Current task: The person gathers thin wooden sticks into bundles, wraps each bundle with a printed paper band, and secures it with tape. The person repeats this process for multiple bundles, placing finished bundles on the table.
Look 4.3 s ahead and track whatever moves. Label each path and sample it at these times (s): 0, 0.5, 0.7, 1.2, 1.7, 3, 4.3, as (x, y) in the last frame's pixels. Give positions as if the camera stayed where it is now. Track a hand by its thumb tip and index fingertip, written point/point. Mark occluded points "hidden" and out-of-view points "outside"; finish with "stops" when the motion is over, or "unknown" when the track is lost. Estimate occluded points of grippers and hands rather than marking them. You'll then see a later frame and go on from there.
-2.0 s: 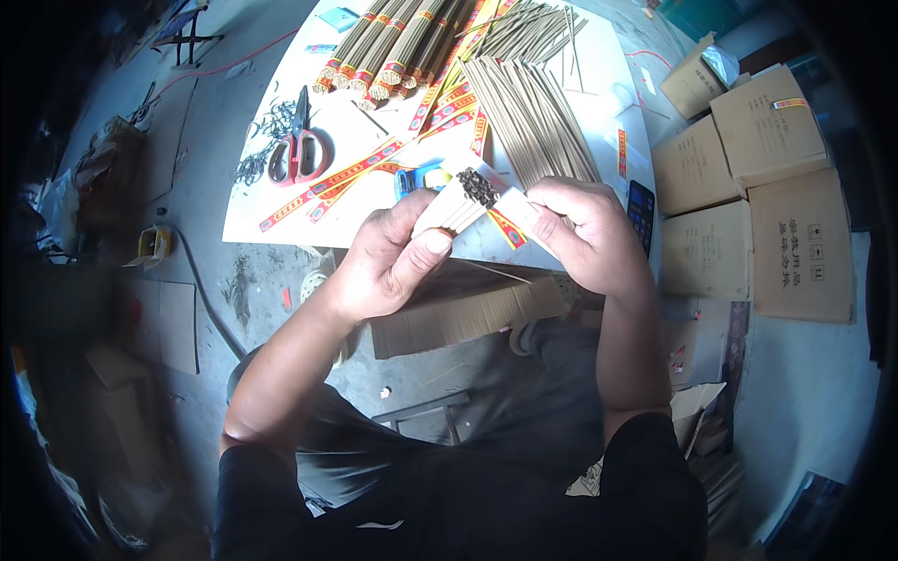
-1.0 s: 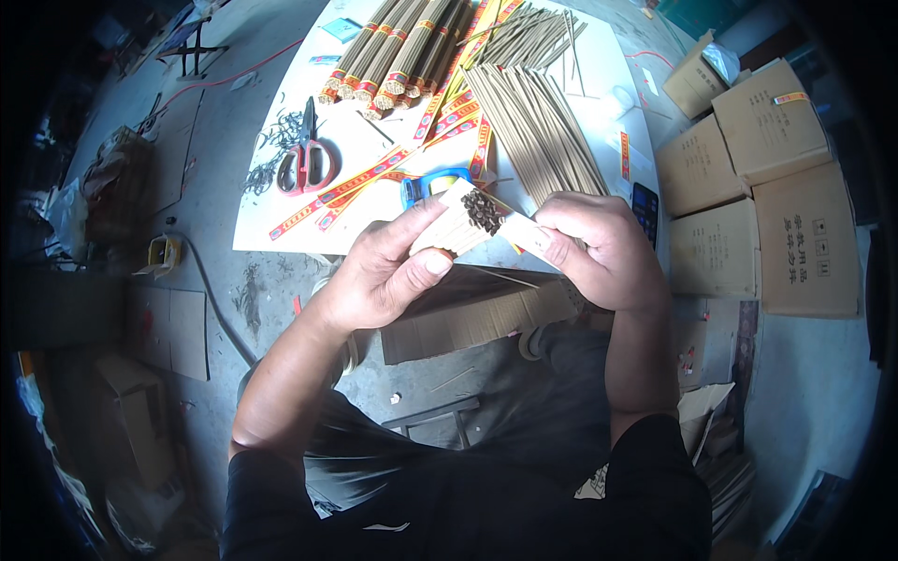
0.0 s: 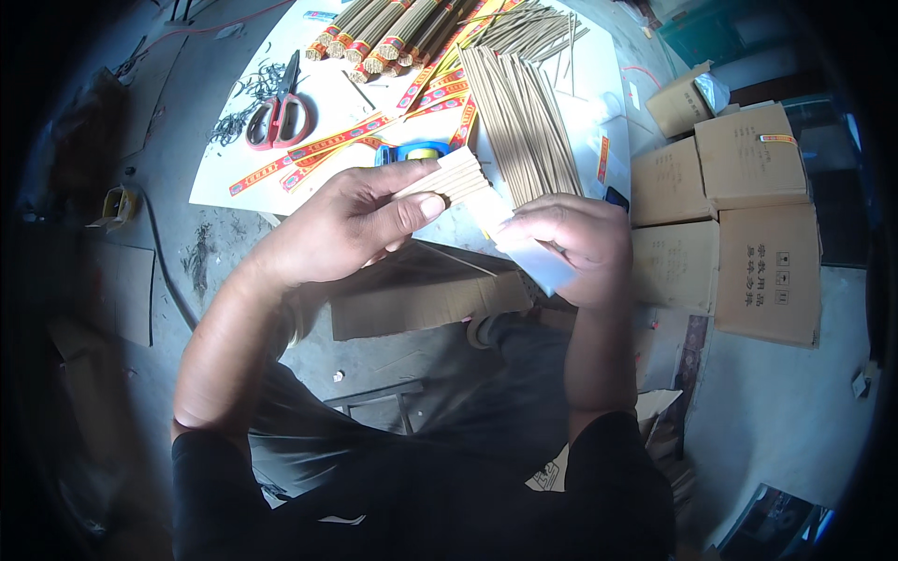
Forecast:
bundle of thin wooden sticks: (438, 185) (447, 215) (450, 233) (475, 233) (468, 201) (431, 222) (471, 233)
wide red printed paper band: (514, 238) (517, 264) (522, 261) (522, 245) (521, 248) (503, 284) (520, 271)
left hand: (439, 205)/(451, 180) (459, 237)/(464, 203) (467, 256)/(464, 223) (465, 231)/(479, 216) (451, 202)/(462, 192) (427, 204)/(453, 180) (448, 238)/(466, 219)
right hand: (513, 238)/(506, 229) (504, 228)/(501, 220) (498, 232)/(499, 218) (503, 218)/(499, 210) (517, 216)/(504, 212) (514, 274)/(517, 266) (500, 235)/(508, 236)

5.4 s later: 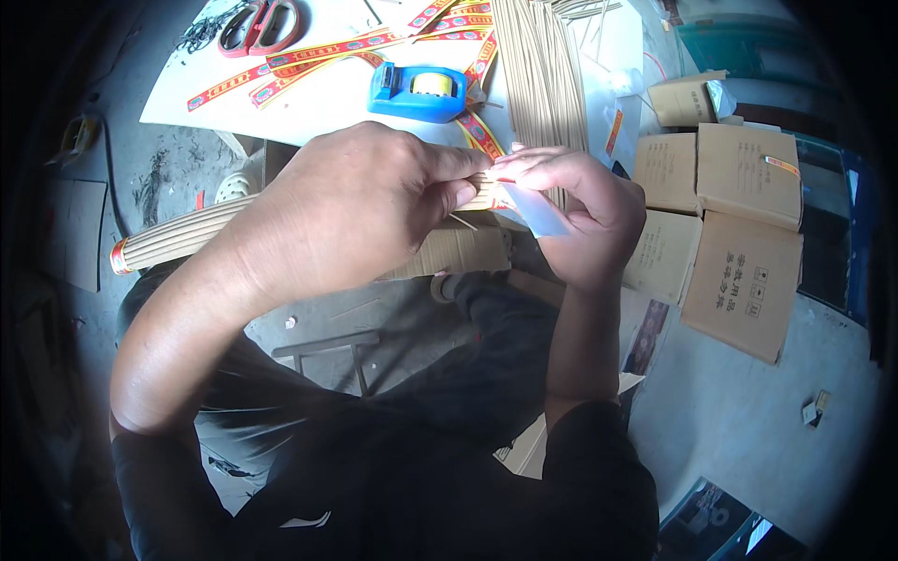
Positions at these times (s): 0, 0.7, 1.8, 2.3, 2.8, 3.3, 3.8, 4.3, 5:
bundle of thin wooden sticks: (474, 196) (470, 191) (472, 198) (468, 205) stops
wide red printed paper band: (525, 205) (509, 158) (506, 177) (502, 185) (500, 182) (499, 184) (512, 188) (502, 219) (498, 218)
left hand: (459, 192)/(466, 177) (457, 196)/(459, 179) (461, 203)/(464, 176) (453, 213)/(456, 185) (455, 219)/(467, 184) (430, 219)/(466, 180) (446, 228)/(480, 181) stops
right hand: (509, 177)/(524, 177) (489, 174)/(517, 144) (491, 186)/(505, 151) (495, 184)/(510, 157) (487, 191)/(519, 149) (490, 195)/(495, 148) (495, 197)/(501, 164) (498, 190)/(504, 185) (498, 184)/(498, 179)

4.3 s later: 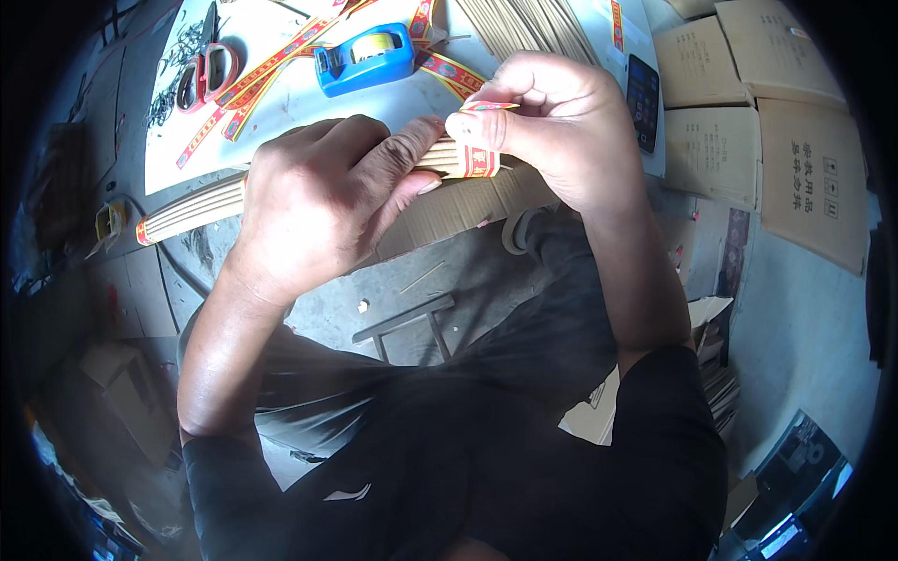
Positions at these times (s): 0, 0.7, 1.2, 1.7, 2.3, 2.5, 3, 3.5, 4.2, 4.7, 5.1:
bundle of thin wooden sticks: (438, 157) (435, 157) (436, 156) (424, 157) (422, 143) (344, 184) (346, 214) (346, 239) (400, 151) (350, 258) (352, 278)
wide red printed paper band: (478, 151) (475, 152) (480, 148) (474, 149) (460, 134) (411, 70) (451, 106) (457, 121) (484, 113) (474, 119) (485, 141)
left hand: (428, 186)/(435, 126) (428, 183)/(429, 126) (427, 182)/(434, 123) (432, 183)/(413, 125) (419, 173)/(453, 100) (333, 84)/(394, 49) (344, 95)/(435, 121) (381, 114)/(453, 127) (445, 179)/(460, 67) (403, 158)/(478, 90) (414, 169)/(490, 124)
right hand: (460, 122)/(468, 115) (459, 116)/(459, 111) (460, 116)/(456, 113) (451, 105)/(446, 116) (455, 80)/(443, 91) (507, 35)/(510, 19) (501, 132)/(514, 115) (475, 134)/(498, 121) (496, 126)/(520, 122) (500, 160)/(534, 151) (500, 181)/(550, 187)

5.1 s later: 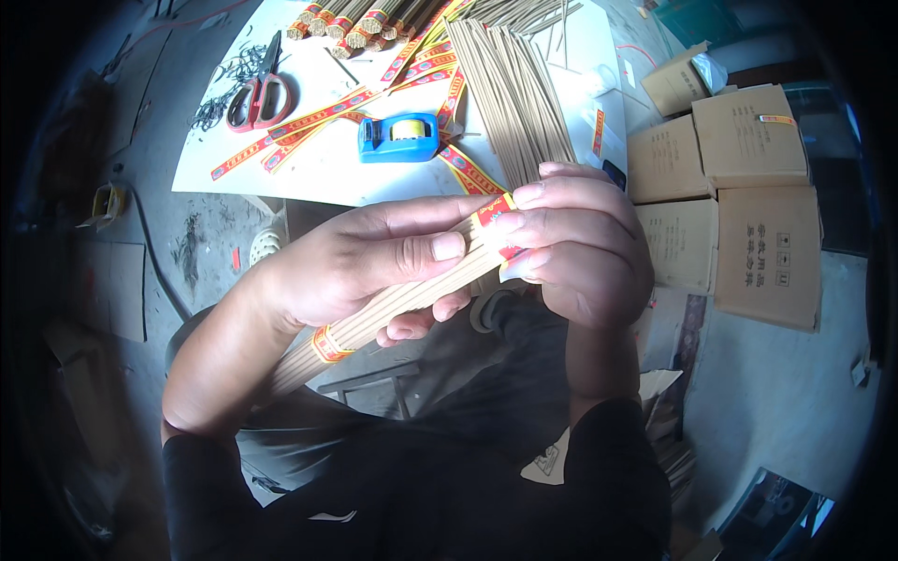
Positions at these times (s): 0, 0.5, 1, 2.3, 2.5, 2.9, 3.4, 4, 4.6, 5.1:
bundle of thin wooden sticks: (393, 304) (439, 244) (445, 240) (398, 314) (398, 315) (397, 316) (449, 239) (454, 219) (448, 199) (446, 197)
wide red printed paper band: (500, 227) (490, 217) (495, 225) (494, 241) (494, 242) (491, 243) (485, 231) (480, 205) (475, 187) (477, 187)
left hand: (454, 237)/(498, 215) (476, 261)/(498, 201) (469, 261)/(494, 211) (460, 253)/(494, 240) (465, 259)/(494, 233) (466, 258)/(490, 245) (458, 251)/(481, 227) (453, 242)/(455, 192) (449, 217)/(445, 177) (452, 219)/(454, 175)
right hand: (507, 253)/(538, 259) (493, 217)/(514, 215) (485, 223)/(523, 216) (486, 235)/(521, 225) (489, 240)/(523, 225) (489, 216)/(495, 210) (484, 208)/(493, 202) (483, 199)/(495, 189) (490, 200)/(503, 199) (488, 202)/(508, 206)

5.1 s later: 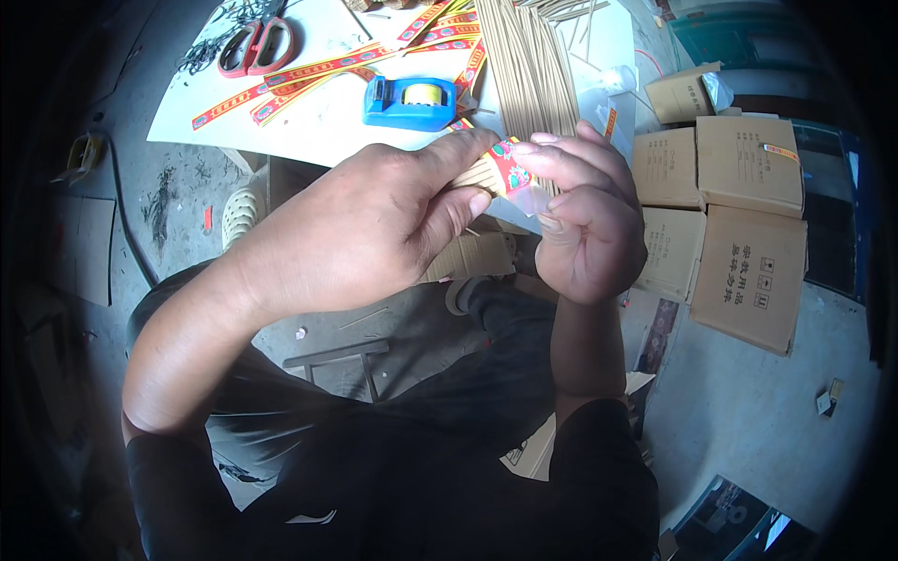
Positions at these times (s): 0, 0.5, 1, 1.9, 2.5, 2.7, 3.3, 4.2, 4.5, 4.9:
bundle of thin wooden sticks: (474, 177) (476, 199) (479, 197) (466, 179) (475, 206) (475, 206) (474, 195) (464, 200) (482, 235) (425, 222)
wide red printed paper band: (512, 171) (504, 191) (504, 184) (507, 177) (507, 199) (508, 199) (511, 199) (509, 201) (520, 206) (517, 179)
left hand: (481, 202)/(484, 153) (467, 219)/(471, 169) (462, 213)/(471, 156) (477, 202)/(484, 149) (471, 228)/(475, 183) (469, 230)/(467, 194) (468, 221)/(485, 161) (491, 217)/(507, 180) (509, 201)/(521, 194) (481, 160)/(502, 160)
right hand: (520, 190)/(547, 198) (513, 182)/(525, 183) (511, 175)/(528, 173) (526, 226)/(555, 212) (518, 199)/(530, 199) (518, 199)/(529, 199) (516, 208)/(540, 210) (521, 191)/(534, 197) (522, 184)/(541, 188) (533, 214)/(555, 213)

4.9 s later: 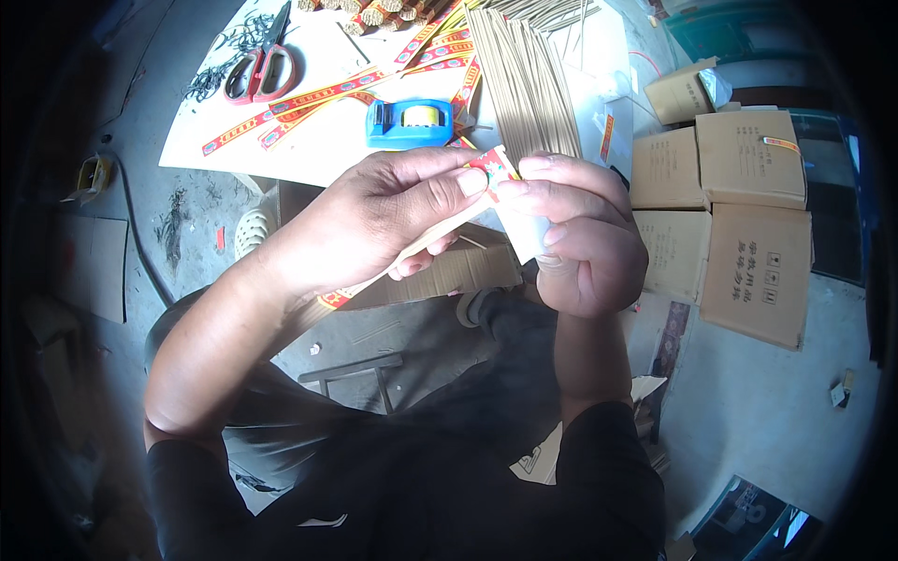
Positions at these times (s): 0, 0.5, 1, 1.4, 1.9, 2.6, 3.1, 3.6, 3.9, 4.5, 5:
bundle of thin wooden sticks: (424, 241) (441, 189) (440, 213) (404, 239) (396, 267) (455, 208) (448, 206) (407, 265) (449, 220) stops
wide red printed paper band: (508, 196) (491, 215) (480, 196) (487, 212) (496, 236) (510, 210) (495, 234) (496, 232) (498, 255) (501, 234) (497, 232)
left hand: (473, 181)/(496, 177) (465, 199)/(481, 176) (455, 184)/(472, 165) (439, 170)/(472, 168) (468, 181)/(481, 212) (491, 231)/(502, 178) (484, 219)/(482, 239) (484, 209)/(464, 249) (494, 230)/(452, 271) (492, 231)/(462, 262) (474, 237)/(472, 228)
right hand: (522, 229)/(543, 226) (536, 197)/(529, 173) (504, 209)/(529, 204) (525, 221)/(514, 206) (510, 241)/(516, 235) (516, 221)/(520, 222) (494, 236)/(506, 236) (502, 248)/(519, 247) (498, 247)/(515, 248) (511, 239)/(525, 236) (506, 228)/(522, 236)

